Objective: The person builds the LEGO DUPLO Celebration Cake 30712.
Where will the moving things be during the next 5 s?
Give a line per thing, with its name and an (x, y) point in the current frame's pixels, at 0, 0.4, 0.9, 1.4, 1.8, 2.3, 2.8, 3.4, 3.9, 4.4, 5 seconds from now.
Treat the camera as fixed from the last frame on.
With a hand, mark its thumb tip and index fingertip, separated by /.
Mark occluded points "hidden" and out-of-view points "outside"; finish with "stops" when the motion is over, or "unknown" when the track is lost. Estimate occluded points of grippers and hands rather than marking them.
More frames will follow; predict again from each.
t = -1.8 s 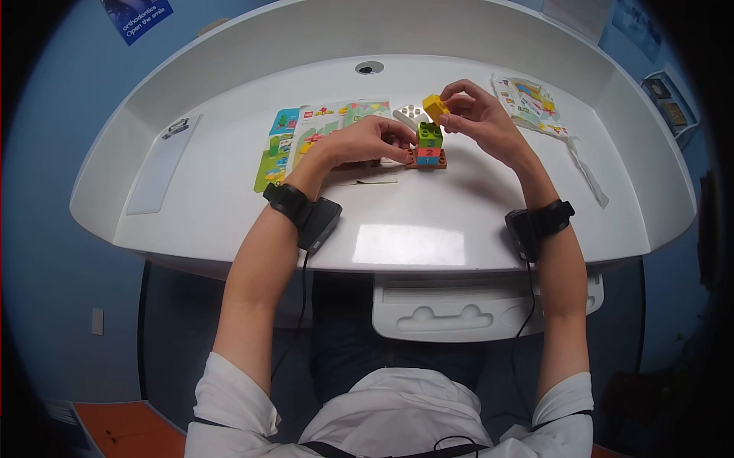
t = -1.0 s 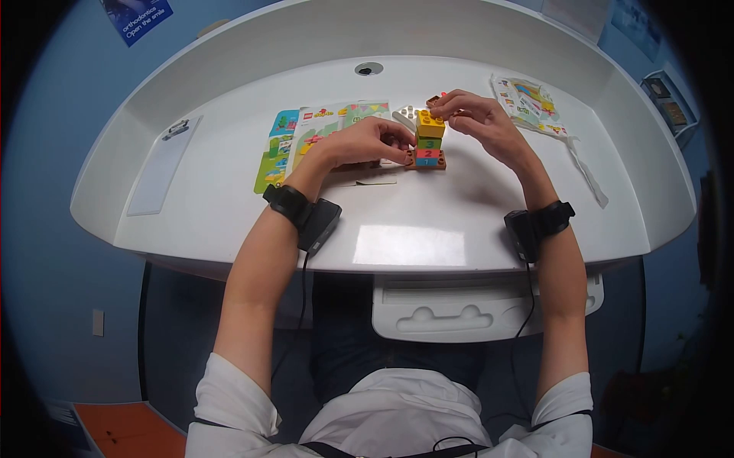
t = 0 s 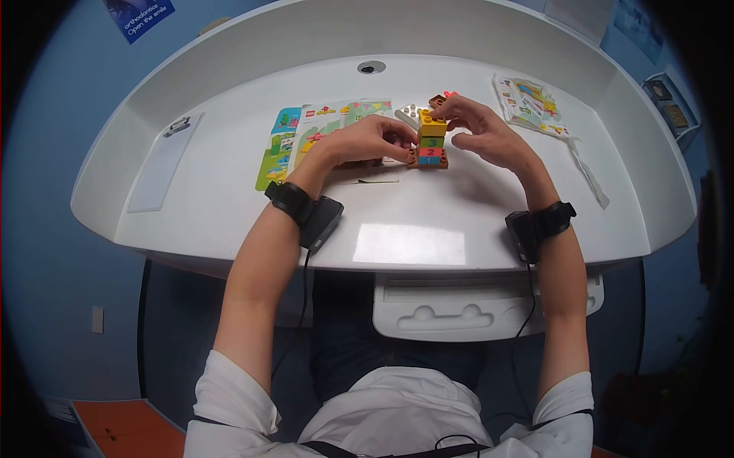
yellow square brick: (432, 123) (432, 123) (433, 124) (433, 125) (432, 124) (432, 125) (433, 124) (429, 128) (412, 165) (429, 122) (429, 124)
right hand: (456, 133)/(436, 119) (460, 132)/(437, 117) (458, 125)/(437, 119) (452, 124)/(436, 120) (453, 122)/(435, 119) (457, 122)/(431, 117) (459, 115)/(433, 114) (490, 96)/(486, 84) (489, 100)/(485, 89) stops

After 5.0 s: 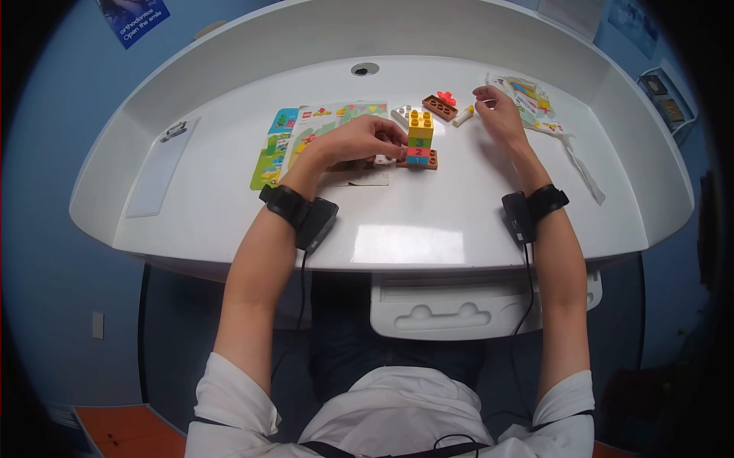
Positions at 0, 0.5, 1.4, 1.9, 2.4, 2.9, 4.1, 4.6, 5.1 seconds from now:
white toy candle with yellow flame: (463, 117) (463, 117) (464, 119) (458, 119) (459, 110) (457, 84) (438, 122) (440, 109) (437, 85)
left hand: (403, 151)/(404, 143) (405, 150)/(403, 144) (402, 148)/(402, 143) (403, 148)/(402, 144) (403, 148)/(402, 143) (395, 89)/(397, 88) (438, 146)/(435, 151) (425, 120)/(427, 127) (423, 103)/(425, 98)
right hand: (478, 101)/(474, 90) (477, 102)/(472, 91) (477, 116)/(467, 110) (475, 115)/(465, 109) (477, 103)/(465, 97) (475, 80)/(462, 70) (453, 97)/(432, 91) (468, 87)/(444, 82) (456, 76)/(438, 68)

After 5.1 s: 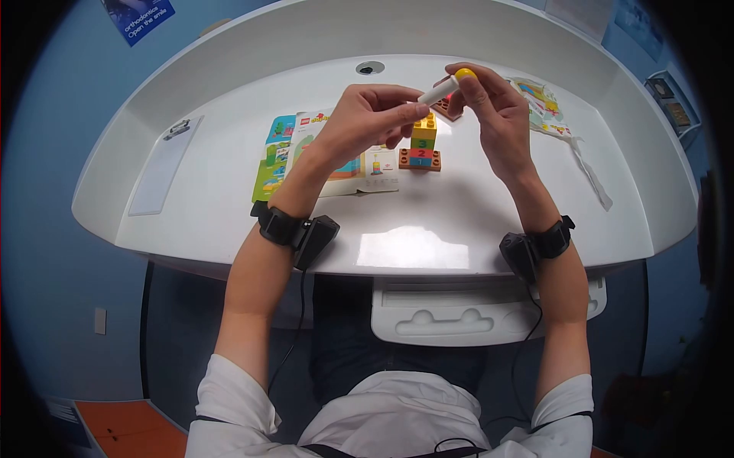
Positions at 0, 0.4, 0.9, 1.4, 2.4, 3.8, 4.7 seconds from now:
yellow square brick: (424, 125) (424, 124) (424, 127) (424, 127) (396, 102) (379, 90) (379, 90)
numbered brick stack on brown base: (421, 153) (422, 155) (421, 155) (422, 155) (397, 135) (384, 111) (384, 111)
white toy candle with yellow flame: (443, 88) (432, 101) (430, 107) (425, 102) (394, 77) (377, 66) (377, 66)
brown flat plate: (446, 109) (446, 109) (446, 109) (446, 109) (446, 109) (453, 124) (453, 125)
left hand: (428, 107)/(430, 101) (434, 133)/(435, 108) (432, 132)/(435, 108) (429, 132)/(434, 114) (403, 135)/(400, 107) (415, 157)/(418, 157) (398, 138)/(397, 126)
right hand: (463, 80)/(445, 70) (447, 86)/(433, 80) (440, 96)/(428, 78) (428, 108)/(411, 72) (467, 89)/(466, 71) (459, 126)/(460, 120) (457, 126)/(461, 123)

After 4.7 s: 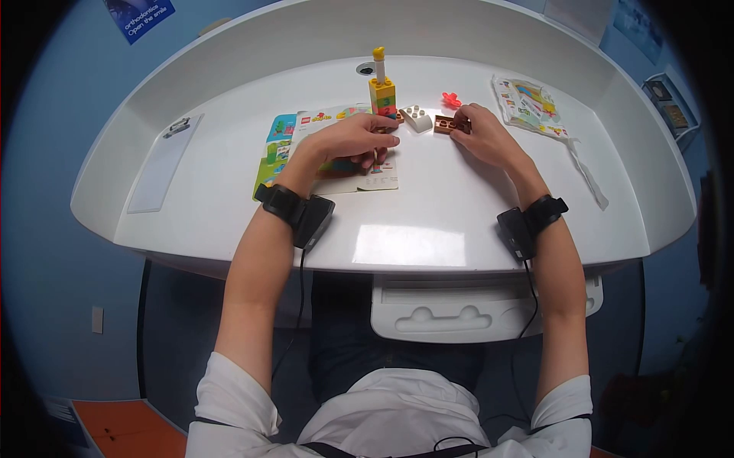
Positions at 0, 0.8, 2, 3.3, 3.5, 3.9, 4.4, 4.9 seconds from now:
brown flat plate: (452, 125) (417, 157) (420, 150) (420, 156) stops
white rounded brick: (416, 119) (416, 119) (422, 130) (419, 144) stops
left hand: (398, 138)/(397, 126) (408, 154)/(405, 148) (407, 157)/(406, 141) stops
right hand: (455, 127)/(460, 124) (433, 120)/(430, 118) (438, 136)/(430, 119) (436, 157)/(431, 140) stops

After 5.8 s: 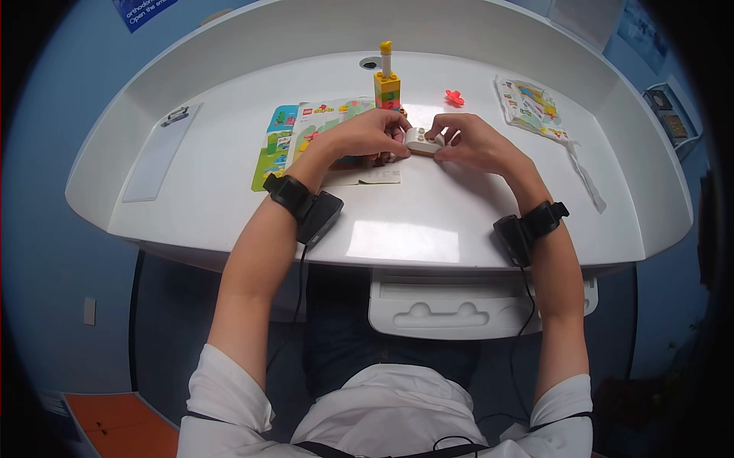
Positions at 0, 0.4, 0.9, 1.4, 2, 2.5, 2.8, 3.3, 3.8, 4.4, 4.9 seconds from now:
coral pink flower piece: (454, 97) (454, 97) (454, 97) (450, 96) (447, 109) (454, 114) (458, 114) (443, 117) (430, 123) (426, 128) (426, 129)
right hand: (439, 155)/(434, 137) (438, 149)/(434, 137) (461, 115)/(456, 96) (452, 115)/(448, 88) (456, 111)/(451, 92) (458, 109)/(448, 102) (456, 115)/(452, 110) (443, 112)/(440, 107) (434, 115)/(425, 111) (429, 116)/(422, 116) (430, 121)/(423, 119)

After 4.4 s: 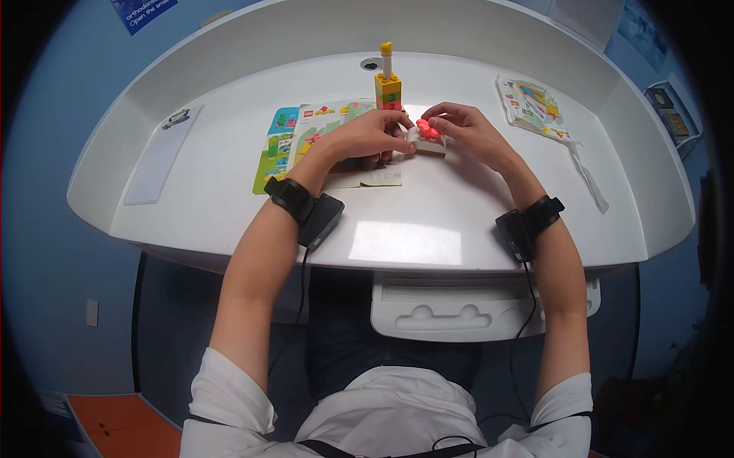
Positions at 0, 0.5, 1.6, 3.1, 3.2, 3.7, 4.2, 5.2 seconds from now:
right hand: (430, 117)/(423, 117) (431, 122)/(425, 120) (428, 124)/(425, 125) (430, 148)/(426, 124) stops

